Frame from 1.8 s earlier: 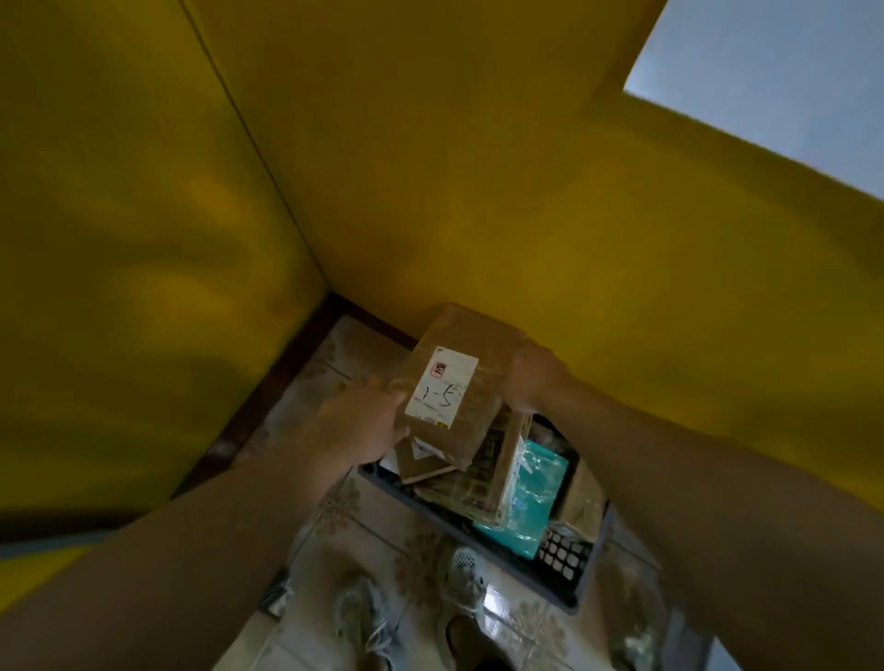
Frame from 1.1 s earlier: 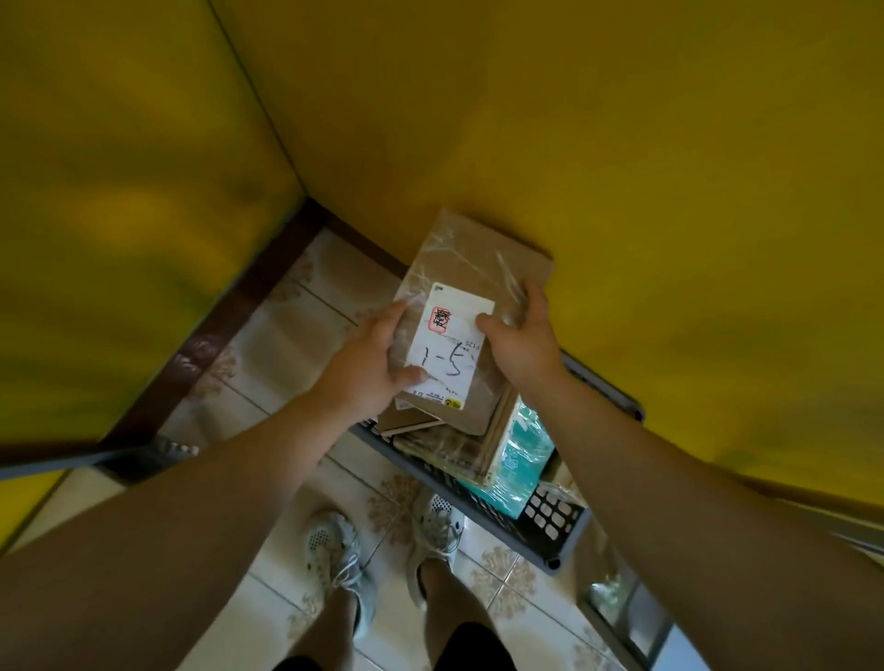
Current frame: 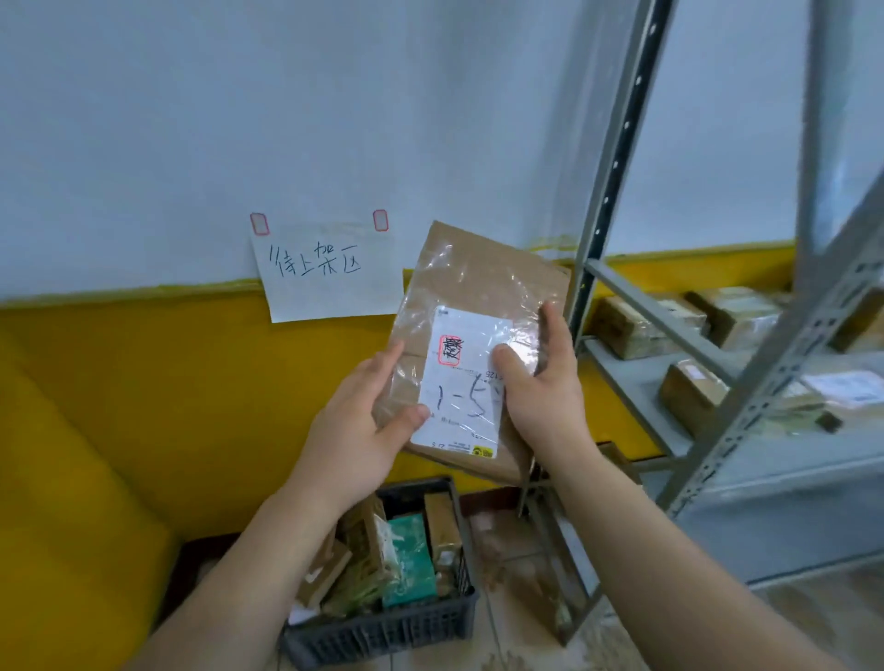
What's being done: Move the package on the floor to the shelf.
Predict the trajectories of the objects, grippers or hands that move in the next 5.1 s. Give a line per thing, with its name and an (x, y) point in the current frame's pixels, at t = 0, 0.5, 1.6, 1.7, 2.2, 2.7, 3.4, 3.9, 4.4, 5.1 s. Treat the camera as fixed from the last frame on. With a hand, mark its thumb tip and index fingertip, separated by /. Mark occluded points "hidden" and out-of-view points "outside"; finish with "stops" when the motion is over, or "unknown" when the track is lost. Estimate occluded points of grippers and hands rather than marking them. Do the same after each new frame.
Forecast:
taped cardboard box marked 1-5: (474, 353) (789, 442) hidden hidden outside outside outside outside outside outside
left hand: (425, 400)/(401, 325) (729, 545)/(730, 442) unknown
right hand: (498, 345)/(546, 298) (800, 406)/(869, 314) unknown

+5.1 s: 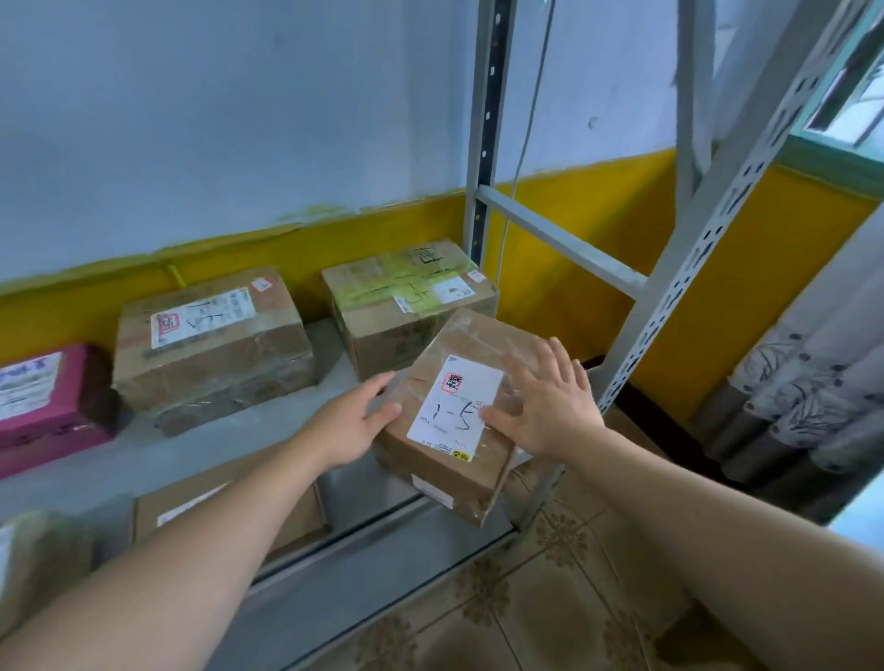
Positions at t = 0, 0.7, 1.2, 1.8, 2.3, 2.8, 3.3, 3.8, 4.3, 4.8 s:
taped cardboard box marked 1-5: (466, 408) (466, 397) (467, 394) (462, 385) (464, 383) (470, 384) (470, 383) (475, 386) (470, 390) (474, 379)
left hand: (398, 400)/(395, 369) (326, 487)/(286, 458) (326, 488)/(286, 462) (326, 488)/(284, 463) (323, 495)/(285, 466) (340, 481)/(305, 453) (343, 475)/(308, 447) (349, 474)/(311, 449) (399, 410)/(364, 377) (440, 369)/(404, 337)
right hand: (477, 404)/(502, 345) (437, 397)/(450, 347) (432, 399)/(447, 348) (428, 386)/(444, 340) (427, 387)/(442, 338) (434, 388)/(449, 341) (434, 384)/(448, 339) (438, 389)/(450, 342) (444, 325)/(463, 295) (422, 303)/(430, 277)

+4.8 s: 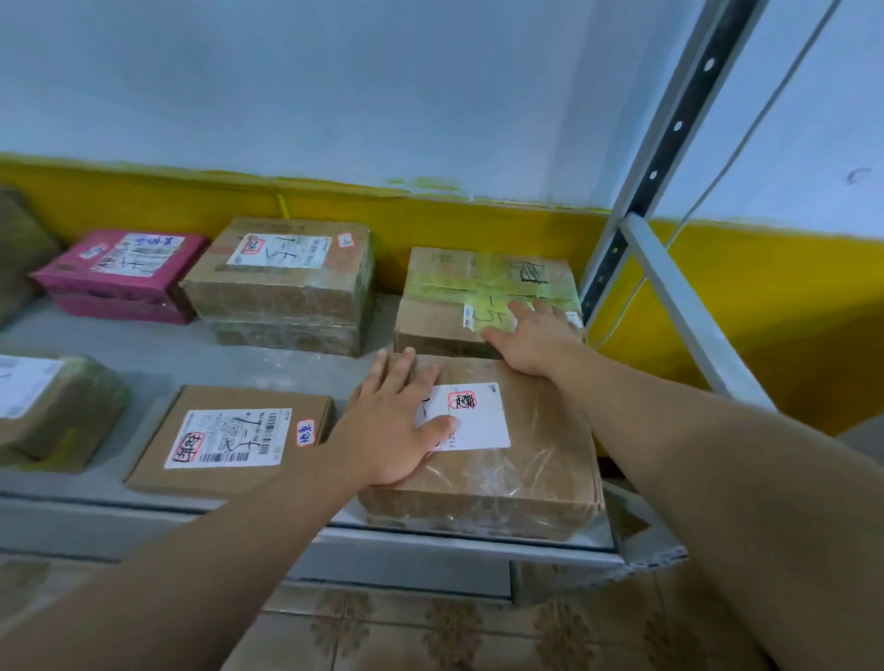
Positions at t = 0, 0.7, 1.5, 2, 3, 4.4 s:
taped cardboard box marked 1-5: (483, 443) (486, 437) (482, 460) (447, 450) hidden hidden
left hand: (451, 412)/(436, 355) (449, 411)/(435, 356) (424, 410)/(407, 353) outside outside outside
right hand: (484, 326)/(515, 299) (471, 315)/(496, 288) (470, 359)/(499, 334) (63, 417)/(146, 360) outside outside

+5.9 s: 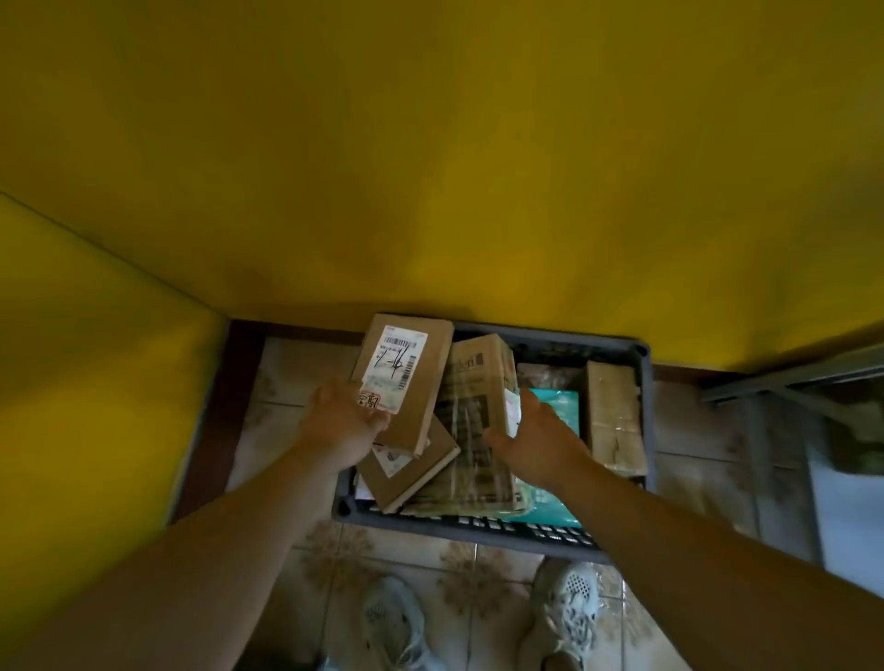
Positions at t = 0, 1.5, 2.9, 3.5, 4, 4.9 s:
flat cardboard box marked 1-4: (401, 379) (351, 411) hidden hidden hidden hidden
left hand: (396, 411)/(375, 402) (358, 442)/(342, 437) unknown
right hand: (485, 425)/(524, 385) (416, 454)/(429, 434) unknown

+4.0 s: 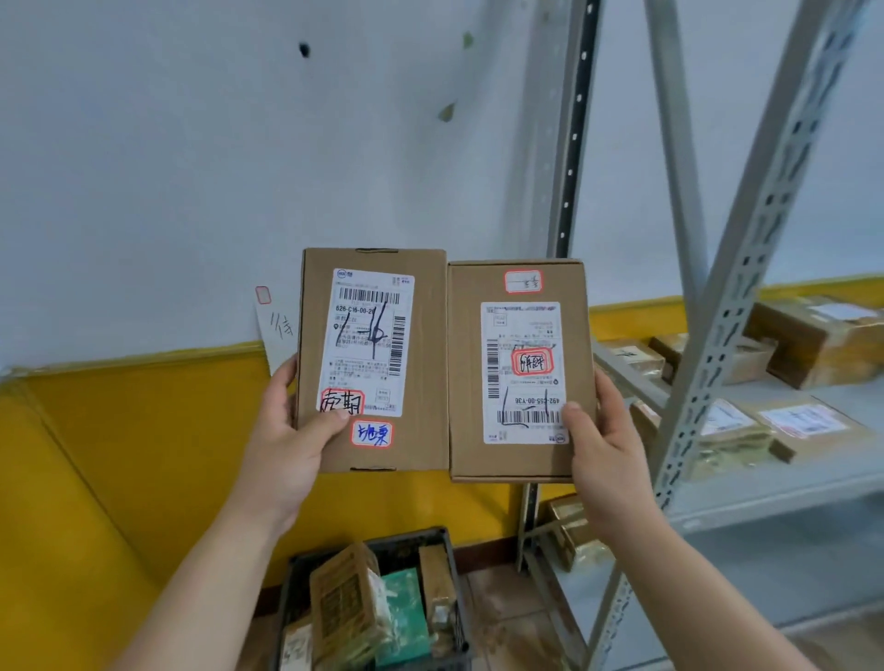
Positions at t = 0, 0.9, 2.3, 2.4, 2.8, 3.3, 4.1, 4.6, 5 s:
flat cardboard box marked 1-4: (373, 360) (720, 494) outside outside outside outside outside outside outside
flat cardboard box marked 1-7: (522, 369) outside outside outside outside outside outside outside outside
left hand: (345, 404)/(317, 354) (652, 518)/(615, 435) outside outside outside outside outside outside outside/(871, 394)
right hand: (568, 400)/(578, 359) outside outside outside outside outside outside outside outside

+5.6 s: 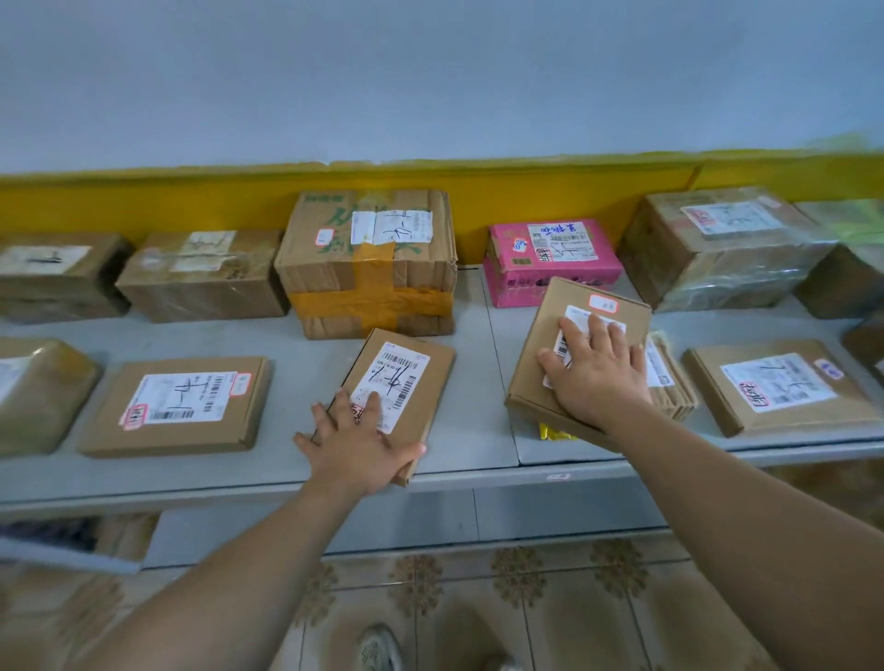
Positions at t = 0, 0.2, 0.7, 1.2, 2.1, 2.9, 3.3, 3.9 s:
flat cardboard box marked 1-7: (580, 361) (579, 362) (578, 359) (579, 359) (601, 372) (628, 549) outside (608, 542)
left hand: (426, 440)/(372, 390) (429, 449)/(374, 387) (427, 406)/(388, 366) (429, 409)/(396, 361) (553, 392)/(525, 367) (552, 584)/(535, 520) outside/(565, 670) (579, 560)/(567, 532)
right hand: (545, 347)/(563, 315) (545, 347)/(561, 316) (544, 347)/(564, 315) (544, 347)/(563, 315) (596, 376)/(636, 353) (671, 547)/(728, 486) outside/(745, 638) (632, 533)/(653, 507)

